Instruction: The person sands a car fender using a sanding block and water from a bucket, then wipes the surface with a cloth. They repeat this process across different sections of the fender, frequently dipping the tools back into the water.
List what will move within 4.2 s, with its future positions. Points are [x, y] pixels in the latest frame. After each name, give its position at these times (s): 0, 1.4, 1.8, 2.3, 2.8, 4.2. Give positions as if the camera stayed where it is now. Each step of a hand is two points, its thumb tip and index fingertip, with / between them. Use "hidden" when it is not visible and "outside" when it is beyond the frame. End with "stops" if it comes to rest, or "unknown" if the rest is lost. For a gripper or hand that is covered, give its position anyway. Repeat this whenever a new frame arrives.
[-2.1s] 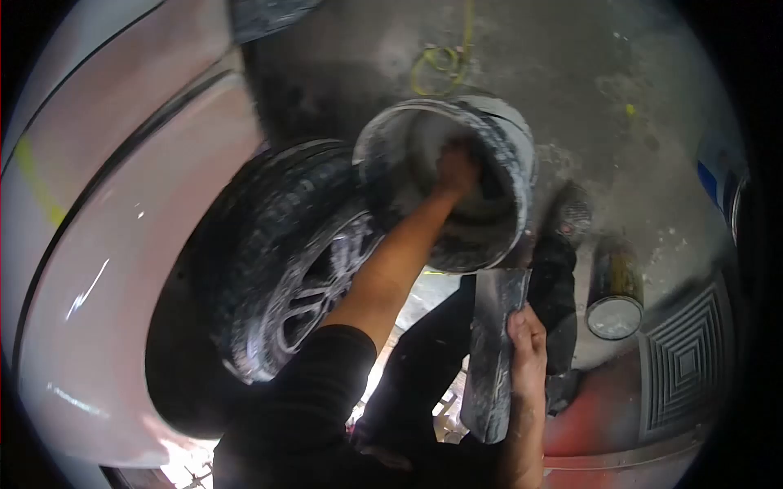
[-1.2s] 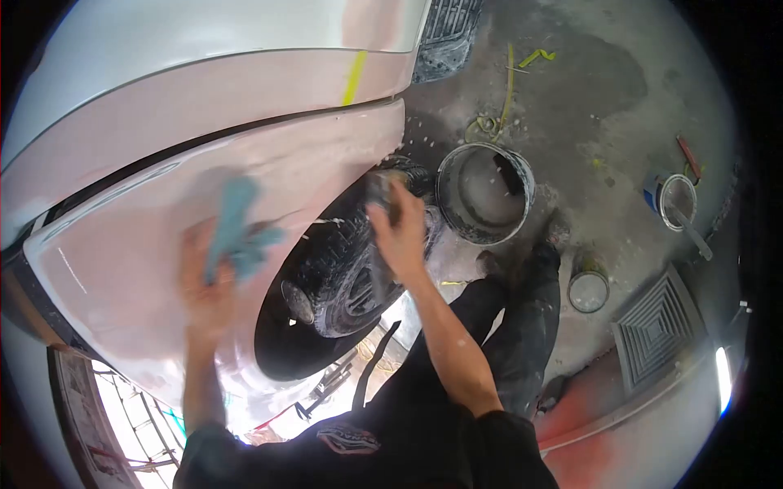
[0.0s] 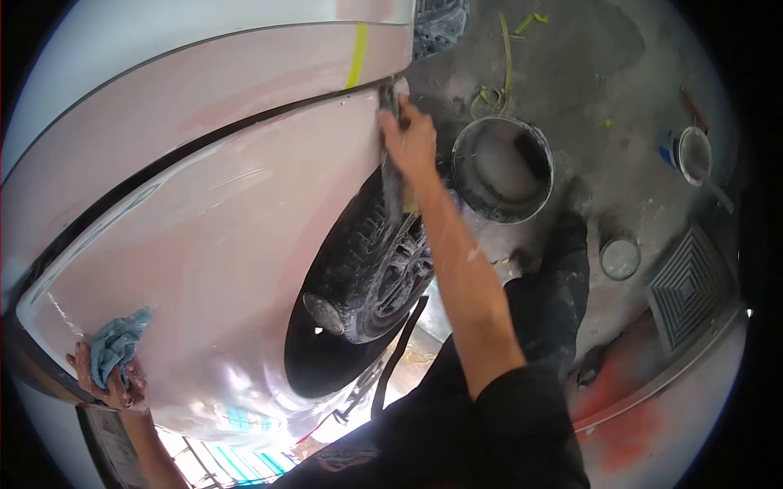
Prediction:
long sanding block wrapped in sandpaper: [391, 153] [400, 150] [404, 152] [388, 166] [368, 188] [335, 232]
right hand: [377, 120]/[400, 105] [393, 121]/[411, 103] [398, 119]/[417, 103] [384, 134]/[405, 114] [350, 182]/[367, 147] [311, 239]/[328, 193]

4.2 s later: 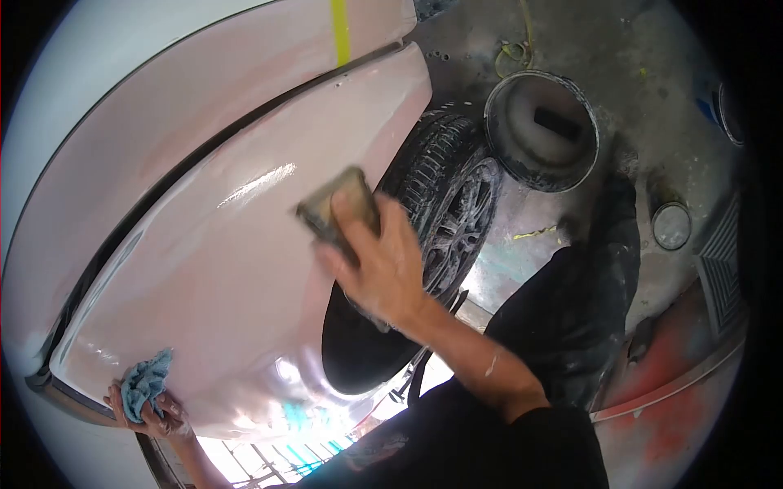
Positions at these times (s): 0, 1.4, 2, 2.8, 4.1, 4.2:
long sanding block wrapped in sandpaper: [351, 238] [339, 241] [404, 158] [387, 184] [404, 159] [425, 125]
right hand: [326, 249]/[336, 195] [322, 257]/[319, 205] [391, 117]/[410, 87] [361, 179]/[381, 135] [380, 141]/[403, 102] [403, 87]/[427, 66]

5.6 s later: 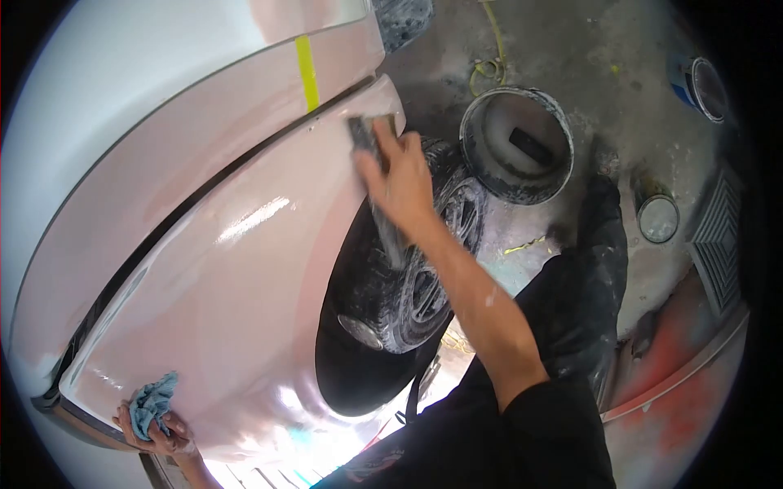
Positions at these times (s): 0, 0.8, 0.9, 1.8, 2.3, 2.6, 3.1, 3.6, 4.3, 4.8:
long sanding block wrapped in sandpaper: [382, 187] [383, 165] [350, 227] [337, 236] [370, 198] [365, 208] [349, 226] [340, 248] [379, 169] [380, 181]
right hand: [359, 157]/[381, 124] [361, 125]/[382, 102] [326, 211]/[341, 168] [315, 239]/[324, 188] [344, 182]/[366, 138] [341, 185]/[359, 144] [324, 210]/[341, 165] [320, 252]/[327, 203] [350, 143]/[370, 107] [357, 148]/[375, 115]

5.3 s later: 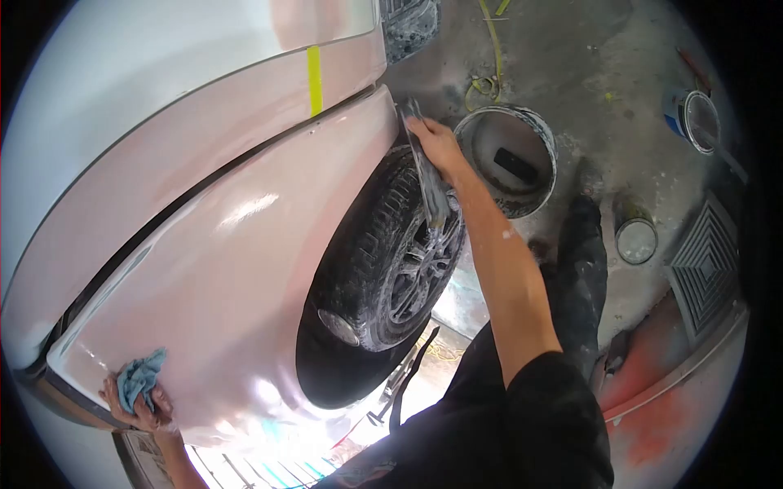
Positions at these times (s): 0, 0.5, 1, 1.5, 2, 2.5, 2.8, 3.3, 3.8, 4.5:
long sanding block wrapped in sandpaper: [425, 171] [515, 259] [538, 251] [517, 260] [543, 173] [536, 146] [545, 157] [543, 164] [538, 179] [539, 184]
blue cloth: [139, 379] [352, 167] [455, 145] hidden hidden hidden hidden hidden hidden hidden
left hand: [147, 392]/[131, 385] [344, 196]/[345, 174] [453, 163]/[452, 152] [502, 254]/[503, 241] [537, 163]/[530, 150] [538, 154]/[535, 152] [526, 146]/[522, 145] [355, 225]/[323, 213] [375, 178]/[322, 153] [359, 177]/[300, 167]
right hand: [409, 121]/[409, 123] [516, 214]/[504, 214] [549, 207]/[527, 218] [520, 209]/[509, 210] [513, 146]/[515, 142] [526, 131]/[520, 120] [528, 144]/[514, 122] [512, 148]/[493, 125] [507, 170]/[490, 137] [510, 178]/[491, 141]

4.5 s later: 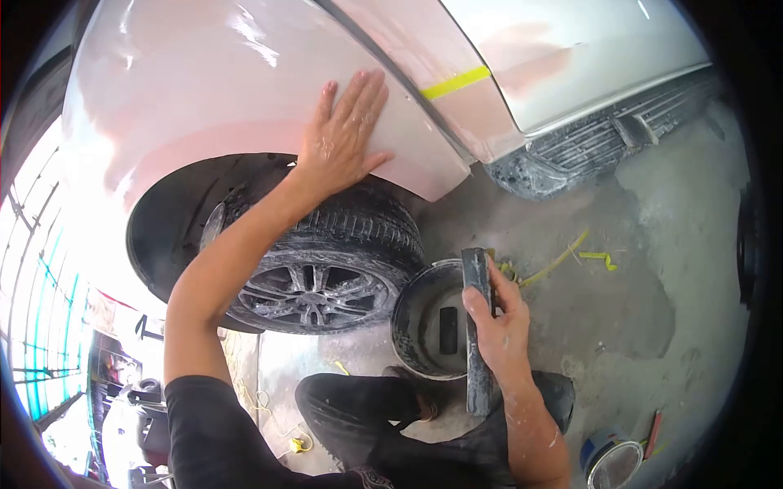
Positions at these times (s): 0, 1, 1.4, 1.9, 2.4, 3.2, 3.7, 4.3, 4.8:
long sanding block wrapped in sandpaper: [477, 330] [491, 336] [497, 339] [480, 346] [375, 150] [307, 114] [362, 134] [410, 169] [393, 156]
left hand: [389, 153]/[383, 88] [383, 184]/[378, 119] [376, 180]/[373, 111] [343, 196]/[339, 129] [209, 129]/[187, 66] [211, 117]/[192, 63] [207, 113]/[190, 58] [214, 113]/[195, 58] [214, 111]/[196, 57]
right hand: [466, 295]/[487, 260] [480, 299]/[497, 266] [487, 302]/[505, 269] [468, 313]/[495, 272] [361, 168]/[376, 120] [292, 138]/[280, 85] [343, 160]/[339, 104] [388, 186]/[411, 143] [363, 172]/[380, 124]

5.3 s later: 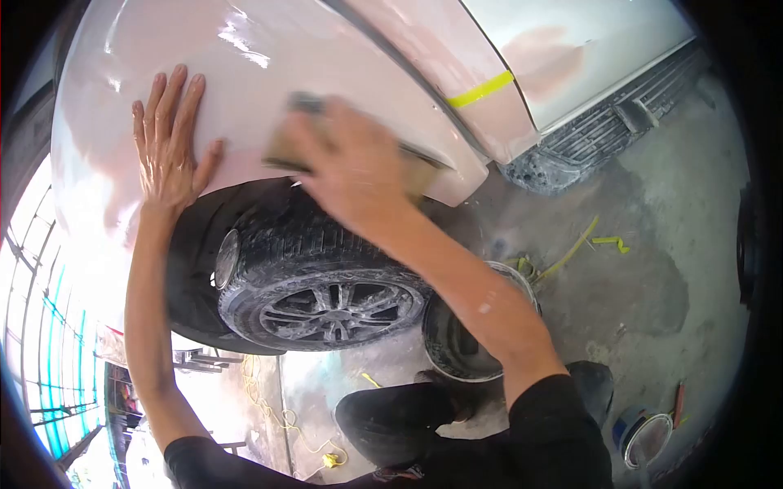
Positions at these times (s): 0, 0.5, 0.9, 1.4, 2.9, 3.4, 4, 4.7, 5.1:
long sanding block wrapped in sandpaper: [349, 153] [336, 127] [340, 128] [321, 140] [347, 143] [482, 248] [562, 264] stops
right hand: [305, 179]/[299, 118] [327, 155]/[319, 92] [329, 158]/[320, 89] [305, 174]/[287, 114] [323, 170]/[316, 109] [510, 208]/[514, 202] [599, 242]/[591, 240] [599, 242]/[594, 240] [600, 237]/[591, 233]

